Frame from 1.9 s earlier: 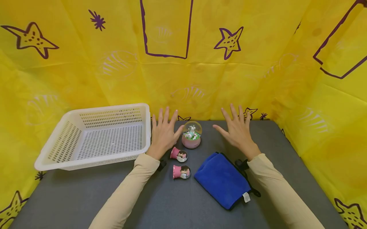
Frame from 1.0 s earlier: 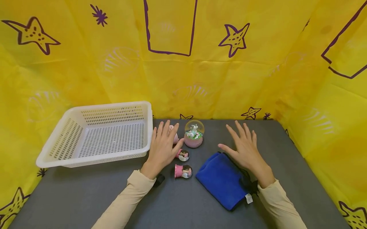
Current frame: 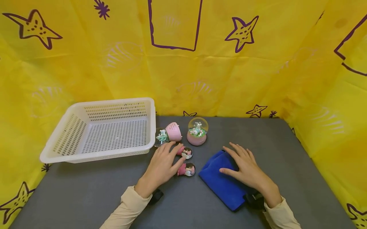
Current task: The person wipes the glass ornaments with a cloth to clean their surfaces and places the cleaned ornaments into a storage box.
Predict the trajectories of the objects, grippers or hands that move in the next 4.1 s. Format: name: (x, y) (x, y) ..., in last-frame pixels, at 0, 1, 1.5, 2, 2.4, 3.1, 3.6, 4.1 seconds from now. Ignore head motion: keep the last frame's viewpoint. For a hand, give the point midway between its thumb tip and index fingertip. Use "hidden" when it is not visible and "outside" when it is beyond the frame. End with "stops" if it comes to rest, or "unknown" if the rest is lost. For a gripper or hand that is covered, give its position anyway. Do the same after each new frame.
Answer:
small snow globe with pink base: (186, 169) (186, 169) (186, 169) (187, 168) (187, 169) (191, 161) (191, 162) (193, 165)
blue cleaning cloth: (225, 180) (225, 180) (224, 179) (223, 175) (222, 171) (216, 166) (211, 166) (205, 172)
left hand: (181, 153) (186, 170) (186, 169) (185, 170) (185, 171) (189, 162) (190, 165) (193, 168)
right hand: (220, 159) (218, 173) (213, 180) (218, 175) (219, 171) (217, 163) (213, 163) (210, 162)

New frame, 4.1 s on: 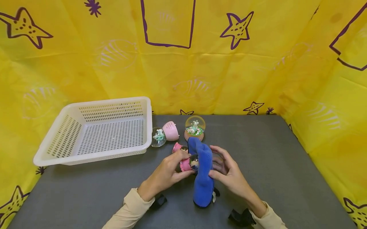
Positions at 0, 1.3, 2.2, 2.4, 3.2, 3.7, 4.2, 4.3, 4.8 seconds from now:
small snow globe with pink base: (190, 164) (191, 167) (194, 172) (193, 172) (196, 166) (195, 169) (196, 167) (197, 168) (195, 172)
blue cleaning cloth: (203, 171) (203, 175) (208, 179) (209, 180) (212, 174) (211, 177) (211, 174) (210, 175) (210, 177)
right hand: (207, 161) (202, 165) (202, 165) (202, 167) (209, 161) (204, 166) (209, 164) stops

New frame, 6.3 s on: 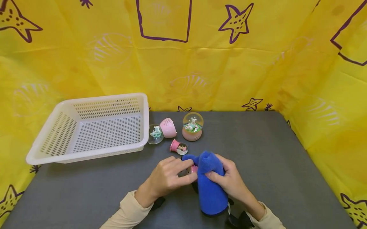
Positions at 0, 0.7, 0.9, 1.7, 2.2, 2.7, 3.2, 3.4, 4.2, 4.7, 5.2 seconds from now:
small snow globe with pink base: (194, 170) (192, 172) (189, 171) (188, 170) (192, 171) (194, 173) (193, 175) (194, 178) (193, 168) (192, 174) (190, 164)
blue cleaning cloth: (211, 181) (209, 181) (205, 176) (207, 179) (206, 182) (208, 182) (207, 179) (208, 178) (207, 178) (206, 178) (206, 173)
left hand: (193, 174) (189, 173) (188, 172) (186, 176) (191, 175) (194, 173) (194, 176) (194, 177) (189, 170) (191, 172) (187, 166)

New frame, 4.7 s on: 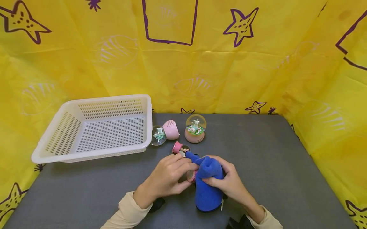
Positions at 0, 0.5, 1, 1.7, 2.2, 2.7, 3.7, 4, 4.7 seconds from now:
small snow globe with pink base: (194, 176) (192, 166) (190, 171) (189, 179) (187, 171) (188, 165) (193, 165) (192, 165) (195, 167)
blue cleaning cloth: (208, 181) (209, 176) (211, 181) (211, 181) (211, 175) stops
left hand: (193, 174) (190, 168) (189, 174) (194, 180) (192, 171) (187, 165) (193, 170) stops
right hand: (201, 170) (204, 170) (207, 170) (205, 167) (208, 164) stops

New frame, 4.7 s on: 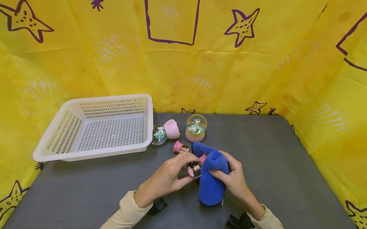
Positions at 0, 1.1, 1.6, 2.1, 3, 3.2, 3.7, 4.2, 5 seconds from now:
small snow globe with pink base: (196, 167) (197, 163) (196, 166) (200, 177) (199, 175) (199, 172) (195, 163) (195, 161) (196, 169)
blue cleaning cloth: (212, 174) (213, 172) (212, 175) (219, 181) (216, 181) (216, 176) (216, 168) (212, 170) (214, 176)
left hand: (195, 172) (194, 169) (197, 172) (198, 180) (196, 179) (195, 174) (191, 168) (190, 165) (190, 171)
right hand: (209, 163) (211, 161) (210, 162) (209, 167) (206, 167) (210, 164) (216, 161) (210, 165) (210, 164)

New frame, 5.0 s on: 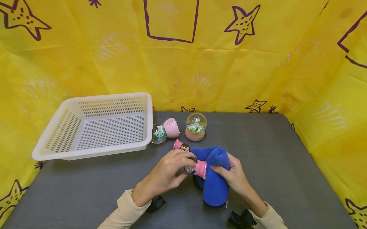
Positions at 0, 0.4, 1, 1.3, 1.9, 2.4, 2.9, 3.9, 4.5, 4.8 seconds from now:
small snow globe with pink base: (196, 168) (196, 166) (197, 168) (188, 156) (156, 132) (134, 123) (132, 125) (134, 134) stops
blue cleaning cloth: (214, 175) (214, 169) (216, 171) (216, 169) (214, 170) (213, 164) (210, 160) (206, 164) stops
left hand: (190, 170) (189, 168) (193, 170) (185, 160) (148, 135) (129, 124) (129, 124) (134, 135) (133, 128) (136, 125)
right hand: (210, 162) (214, 159) (214, 158) (215, 157) (212, 158) (212, 152) (210, 150) (205, 154) stops

